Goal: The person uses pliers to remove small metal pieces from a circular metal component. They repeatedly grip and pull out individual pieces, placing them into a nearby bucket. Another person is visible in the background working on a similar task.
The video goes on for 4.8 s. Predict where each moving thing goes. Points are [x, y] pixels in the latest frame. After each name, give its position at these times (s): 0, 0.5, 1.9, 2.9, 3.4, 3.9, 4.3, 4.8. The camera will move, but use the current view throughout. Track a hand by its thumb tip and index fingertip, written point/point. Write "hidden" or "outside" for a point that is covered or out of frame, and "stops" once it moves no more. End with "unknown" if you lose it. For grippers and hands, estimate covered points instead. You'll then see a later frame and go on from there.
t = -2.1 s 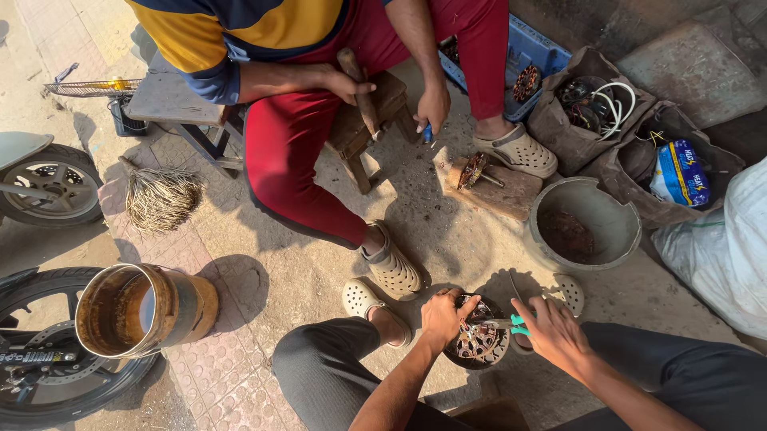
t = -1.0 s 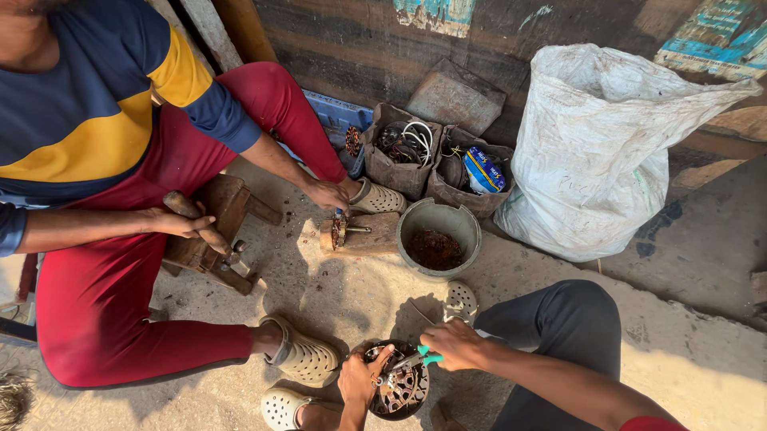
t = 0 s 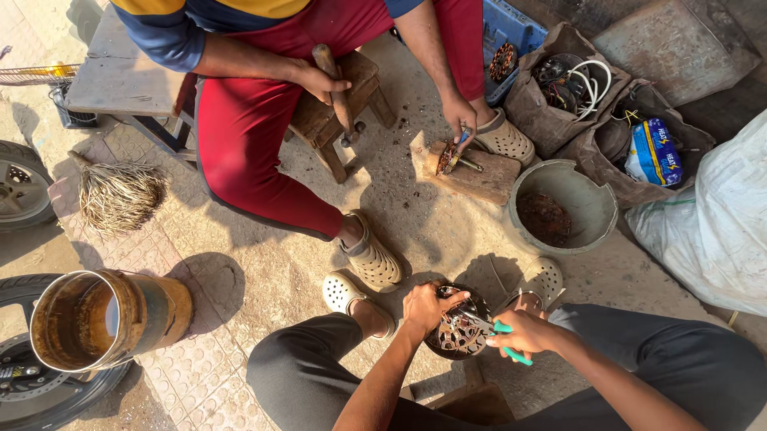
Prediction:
green-handled needle-nose pliers: [495, 328] [489, 321] [489, 325] [498, 311] [494, 320] [495, 324] [493, 321] [500, 311]
left hand: [470, 296]/[446, 290] [466, 294]/[446, 290] [463, 293]/[441, 291] [467, 310]/[480, 268] [472, 317]/[479, 294] [468, 310]/[468, 290] [452, 292]/[452, 277] [443, 281]/[435, 268]
right hand: [490, 341]/[503, 344] [509, 326]/[495, 306] [499, 340]/[499, 328] [497, 327]/[507, 325] [497, 344]/[496, 335] [506, 351]/[477, 334] [517, 342]/[491, 309] [524, 338]/[500, 313]

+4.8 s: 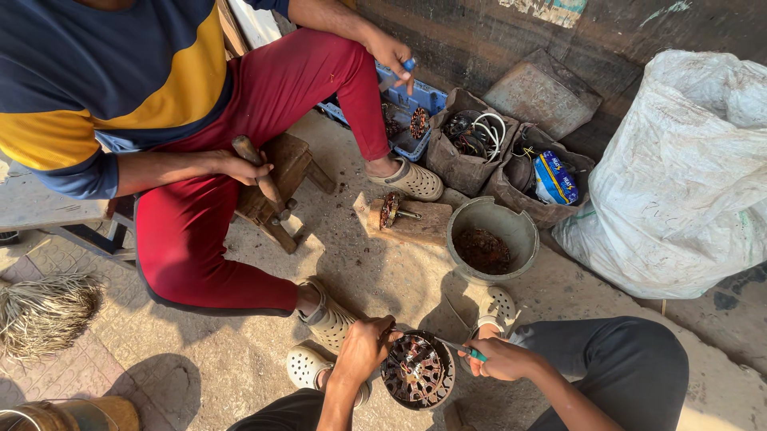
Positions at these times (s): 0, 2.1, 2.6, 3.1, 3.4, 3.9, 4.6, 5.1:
green-handled needle-nose pliers: [465, 350] hidden hidden [625, 304] [522, 329] [505, 350] [489, 367] [537, 283]
left hand: [401, 331]/[393, 319] [379, 339]/[387, 313] [384, 332]/[389, 308] [399, 328]/[396, 313] [415, 334]/[407, 315] [419, 335]/[410, 316] [469, 386]/[467, 357] [484, 403]/[482, 379]

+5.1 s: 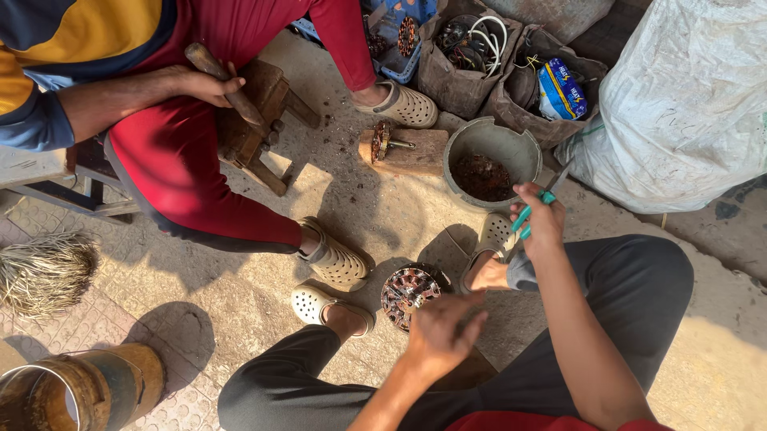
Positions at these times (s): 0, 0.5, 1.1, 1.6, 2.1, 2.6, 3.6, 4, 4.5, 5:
green-handled needle-nose pliers: [542, 200] [519, 224] [516, 226] [523, 240] [516, 244] [508, 250] [499, 311] [494, 311] [492, 310] [488, 309]
round slotted motor stator with copper windings: [411, 297] [411, 297] [411, 297] [411, 297] [411, 297] [411, 297] [431, 289] stops
left hand: [488, 321]/[485, 299] [505, 344]/[504, 320] [509, 348]/[503, 323] [541, 416]/[533, 399] [547, 416]/[535, 405] [420, 279]/[422, 288] [394, 272]/[408, 279] [400, 266]/[397, 268] [414, 261]/[400, 266] [414, 263]/[402, 267]
right hand: [518, 195]/[519, 192] [498, 225]/[499, 217] [496, 227]/[495, 216] [513, 267]/[501, 233] [509, 270]/[496, 239] [506, 276]/[489, 246] [521, 320]/[495, 300] [519, 320]/[490, 302] [514, 322]/[490, 298] [502, 317]/[490, 298]

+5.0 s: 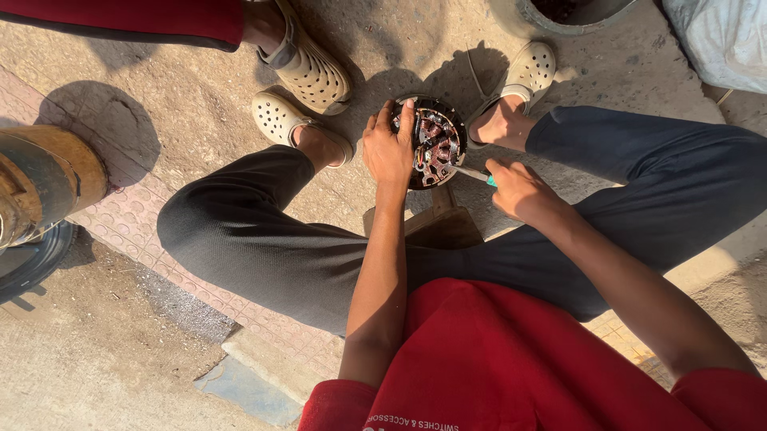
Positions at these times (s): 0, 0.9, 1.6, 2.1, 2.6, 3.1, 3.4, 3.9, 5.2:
green-handled needle-nose pliers: [485, 178] [487, 194] [533, 76] [497, 143] [491, 171] [474, 164] [471, 169] [471, 161] [494, 103]
left hand: [410, 103]/[390, 103] [408, 103]/[389, 103] [401, 103]/[385, 104] [391, 103]/[389, 105] [389, 104]/[389, 106] [394, 102]/[389, 104] [432, 113]/[388, 100] [428, 109]/[390, 100] [428, 116]/[391, 100]
right hand: [500, 192]/[492, 165] [497, 217]/[487, 218] [518, 100]/[515, 71] [507, 166]/[494, 150] [515, 189]/[496, 160] [486, 174]/[481, 156] [470, 194]/[472, 186] [481, 178]/[480, 159] [503, 130]/[485, 108]

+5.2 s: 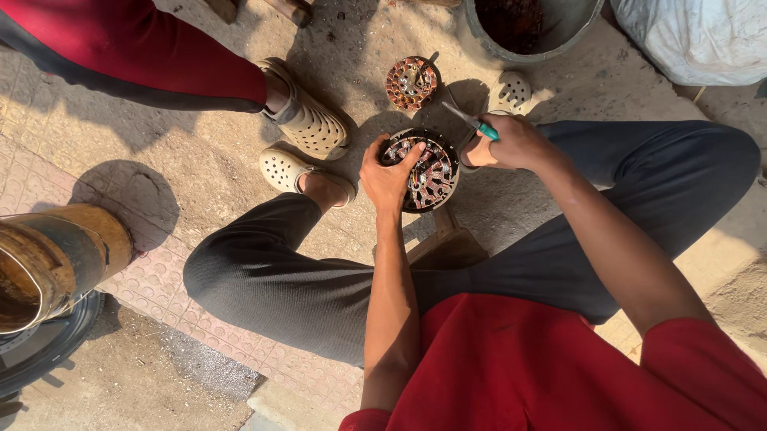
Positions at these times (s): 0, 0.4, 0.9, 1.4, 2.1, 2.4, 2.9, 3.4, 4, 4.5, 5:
green-handled needle-nose pliers: [479, 126] [499, 174] [496, 169] [493, 163] [488, 161] [485, 163] [488, 168] [520, 135] [518, 110] [487, 148] [493, 165]
left hand: [421, 145]/[387, 136] [422, 143]/[389, 134] [424, 143]/[389, 135] [425, 143]/[394, 134] [426, 141]/[394, 131] [424, 142]/[393, 132] [424, 141]/[393, 132] [424, 143]/[391, 134] [409, 141]/[384, 135] [409, 142]/[374, 145] [421, 135]/[388, 130]
right hand: [492, 148]/[473, 131] [517, 184]/[498, 177] [524, 179]/[516, 173] [514, 169]/[493, 153] [497, 162]/[474, 145] [488, 174]/[485, 165] [493, 191]/[476, 186] [507, 157]/[498, 136] [512, 130]/[496, 107] [500, 164]/[479, 147] [501, 176]/[482, 156]

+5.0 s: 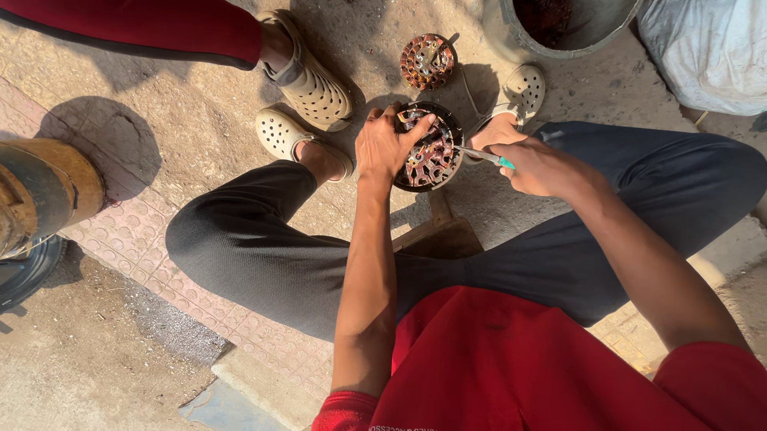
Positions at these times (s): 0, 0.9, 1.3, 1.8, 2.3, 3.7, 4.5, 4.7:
green-handled needle-nose pliers: [499, 160] [483, 158] [484, 159] [480, 153] [482, 165] [576, 73] [481, 173] [480, 175]
right hand: [506, 173]/[489, 150] [509, 175]/[496, 159] [503, 171]/[487, 155] [495, 164]/[475, 141] [482, 188]/[471, 164] [548, 114]/[544, 60] [500, 189]/[483, 181] [501, 187]/[489, 185]

